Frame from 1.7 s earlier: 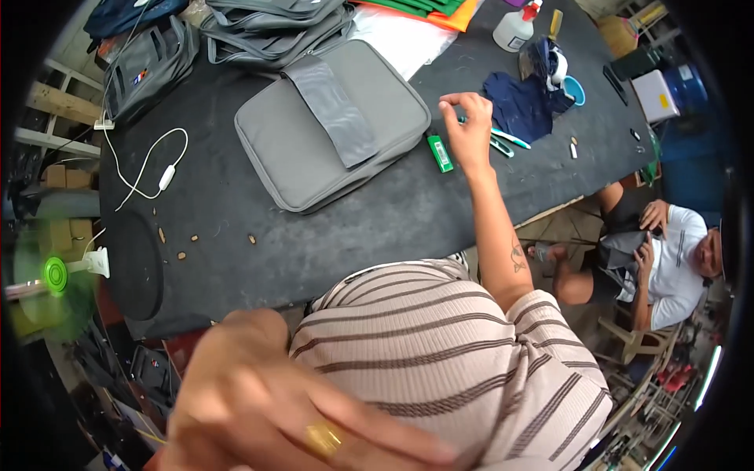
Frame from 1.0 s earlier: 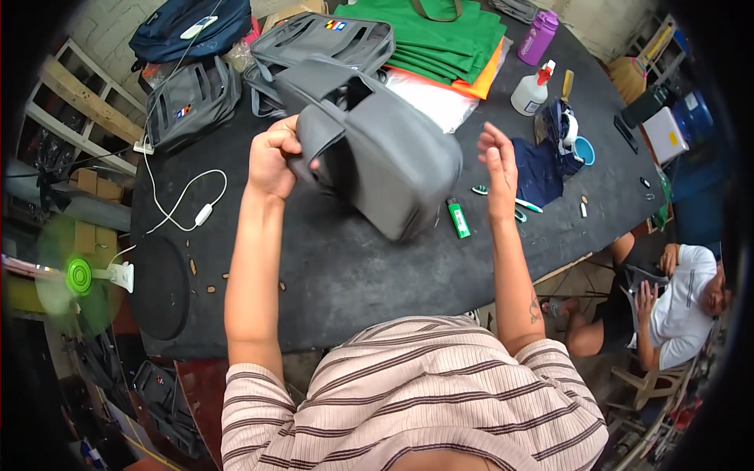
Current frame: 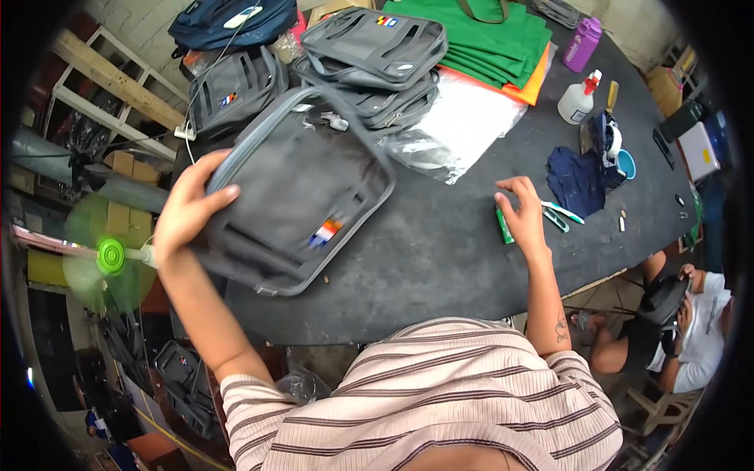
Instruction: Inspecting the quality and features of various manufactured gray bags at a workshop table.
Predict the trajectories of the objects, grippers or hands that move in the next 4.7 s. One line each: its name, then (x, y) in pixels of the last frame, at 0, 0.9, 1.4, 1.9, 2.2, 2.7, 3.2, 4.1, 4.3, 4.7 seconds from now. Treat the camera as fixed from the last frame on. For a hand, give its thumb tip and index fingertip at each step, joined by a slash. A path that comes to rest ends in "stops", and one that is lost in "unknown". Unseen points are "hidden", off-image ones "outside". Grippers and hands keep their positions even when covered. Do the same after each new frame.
gray bag with clear panel and flag patch: (292, 194) (250, 252) stops
gray bag with clear panel and flag patch: (375, 47) (381, 44) (469, 141) (455, 186) (458, 187) (455, 196) (457, 194) (452, 200) (447, 185) (444, 185)
left hand: (234, 195)/(233, 159) (354, 36)/(339, 10) (451, 200)/(492, 151) (440, 49)/(446, 55) (434, 80)/(425, 79) (425, 150)/(457, 128) (434, 153)/(469, 129) (445, 178)/(452, 161) (445, 204)/(442, 144) (440, 210)/(432, 134)
right hand: (501, 196)/(503, 186) (516, 208)/(519, 203) (530, 204)/(568, 167) (526, 288)/(506, 283) (530, 290)/(514, 285) (525, 301)/(513, 287) (460, 273)/(454, 236) (458, 284)/(451, 261) stops

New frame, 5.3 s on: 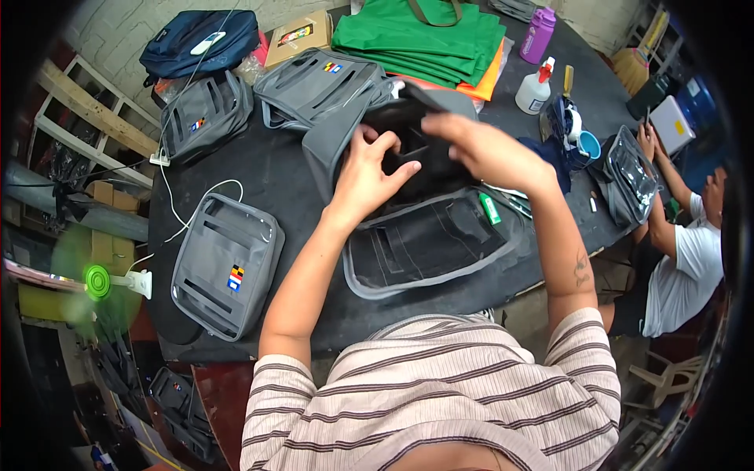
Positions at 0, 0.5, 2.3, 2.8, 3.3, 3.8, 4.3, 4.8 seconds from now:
gray bag with clear panel and flag patch: (406, 186) (407, 173) (403, 184) (414, 190) (357, 190) (339, 197) (361, 200) (362, 206)
green lighter: (489, 208) (489, 208) (407, 133) (509, 162) (430, 89) (416, 118) (426, 132) (462, 180)
left hand: (411, 169)/(392, 146) (395, 156)/(386, 147) (410, 158)/(362, 118) (437, 200)/(440, 192) (342, 184)/(357, 164) (283, 128)/(321, 89) (335, 168)/(388, 155) (362, 177)/(411, 172)
right hand: (457, 156)/(429, 129) (518, 131)/(513, 131) (396, 151)/(413, 126) (491, 171)/(486, 163) (410, 95)/(400, 97) (390, 111)/(391, 132) (402, 134)/(414, 144) (439, 174)/(441, 191)

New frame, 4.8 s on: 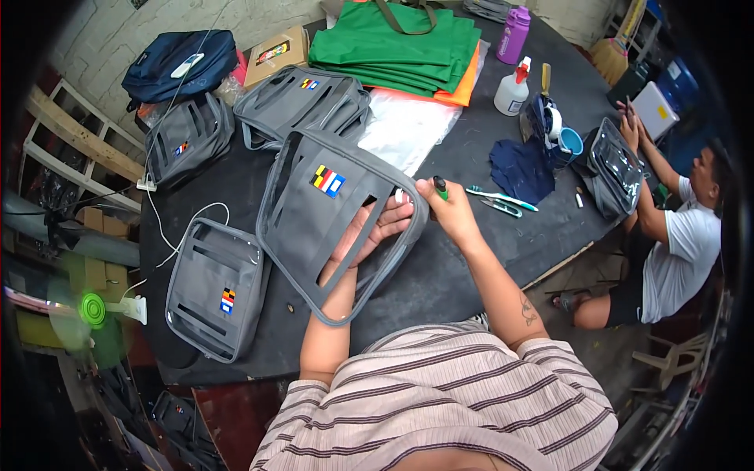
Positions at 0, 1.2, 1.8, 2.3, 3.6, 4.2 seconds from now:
gray bag with clear panel and flag patch: (342, 224) (350, 231) (365, 192) (357, 196) stops
green lighter: (441, 188) (446, 227) stops
green thread snips: (503, 207) (422, 185) (461, 180) (460, 198) (440, 214) (416, 202)
left hand: (340, 194)/(388, 186) (336, 201)/(358, 191) (263, 207)/(287, 193) (424, 208)/(422, 203) (402, 206)/(406, 199) (391, 203)/(392, 195)
right hand: (417, 185)/(421, 201) (403, 192)/(408, 189) (441, 175)/(441, 184) (440, 191)/(447, 191) (428, 219)/(435, 204) (426, 206)/(426, 196)

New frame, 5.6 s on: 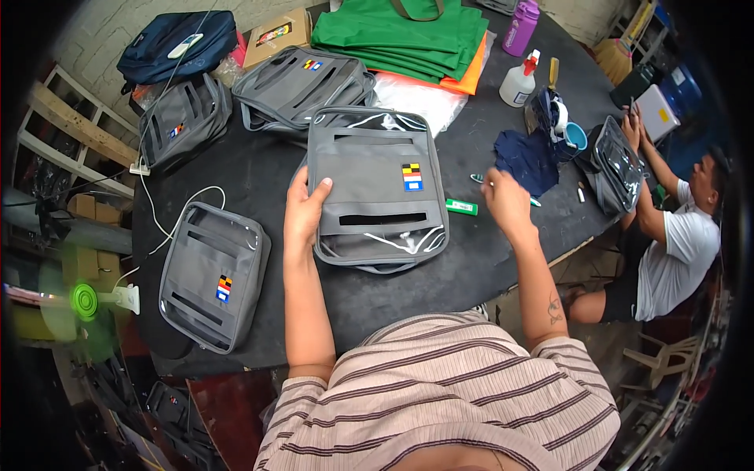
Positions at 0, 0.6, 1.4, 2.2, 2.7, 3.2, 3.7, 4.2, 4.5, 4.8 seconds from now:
gray bag with clear panel and flag patch: (377, 188) (367, 172) (371, 189) (352, 204) (332, 210) (324, 189) (344, 204) (355, 209) (341, 201) (310, 186)
left hand: (332, 179)/(329, 162) (300, 141)/(294, 147) (273, 144)/(287, 160) (319, 193)/(351, 188) (335, 156)/(365, 147) (304, 145)/(334, 131) (322, 136)/(353, 121) (337, 148)/(350, 135) (336, 151)/(346, 139) (319, 152)/(326, 140)
right hand: (482, 192)/(487, 187) (412, 90)/(409, 100) (408, 86)/(413, 100) (384, 83)/(369, 101) (358, 198)/(368, 108) (373, 230)/(372, 129) (390, 134)/(386, 115) (364, 100)/(369, 109) (355, 100)/(349, 114) (396, 124)/(373, 115)

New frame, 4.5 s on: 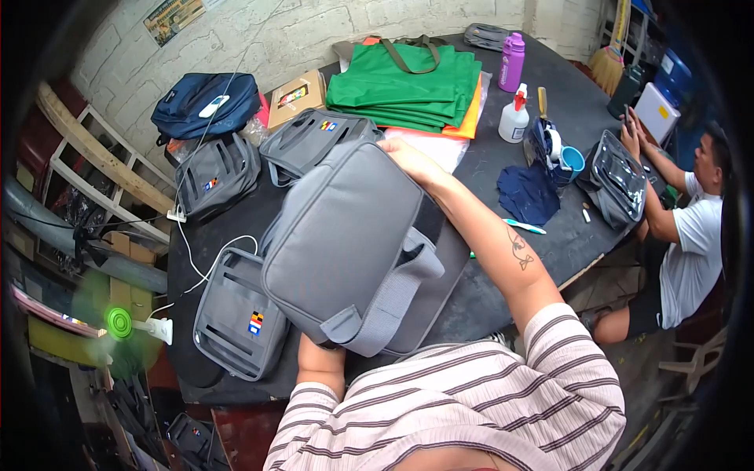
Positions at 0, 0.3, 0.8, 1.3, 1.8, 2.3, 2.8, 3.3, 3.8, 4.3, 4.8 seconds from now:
gray bag with clear panel and flag patch: (359, 247) (329, 235) (340, 237) (345, 225) (416, 203) (389, 206) (385, 206) (378, 221) (361, 211) stops
left hand: (351, 203)/(359, 192) (337, 205)/(343, 194) (365, 206)/(370, 196) (384, 210)/(388, 199) (331, 226)/(356, 205) (299, 230)/(313, 214) (278, 229)/(305, 208) (282, 228)/(297, 212) (322, 201)/(339, 192) (362, 205)/(347, 182) (363, 201)/(349, 191)
right hand: (360, 158)/(357, 170) (394, 176)/(376, 170) (400, 147)/(378, 173) (436, 166)/(421, 180) (503, 202)/(483, 190) (491, 205)/(471, 195) (477, 184)/(459, 175) (465, 169)/(449, 164) (439, 157)/(423, 151) (465, 209)/(469, 216) (501, 240)/(501, 229)

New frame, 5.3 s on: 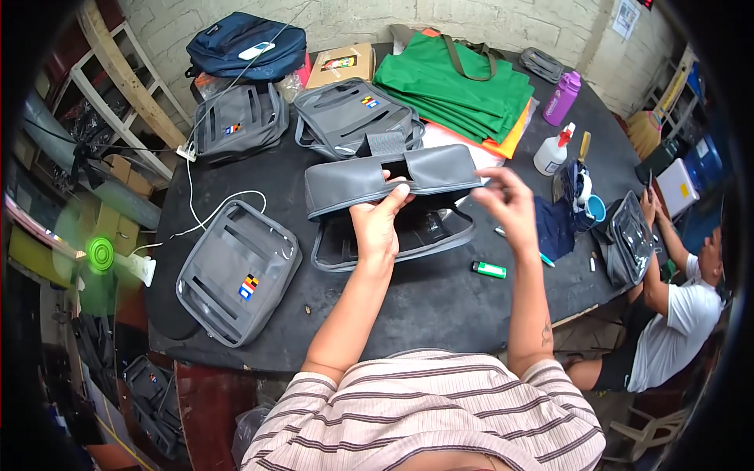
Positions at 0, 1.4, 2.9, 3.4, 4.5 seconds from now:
gray bag with clear panel and flag patch: (392, 194) (409, 179) (395, 174) (402, 174) (414, 181)
left hand: (403, 186)/(387, 172) (392, 217)/(396, 182) (453, 180)/(481, 169) (495, 185)/(493, 175) (423, 153)/(414, 159)
right hand: (481, 194)/(481, 181) (473, 146)/(482, 133) (480, 198)/(476, 201) (503, 181)/(497, 183) (476, 178)/(488, 161)

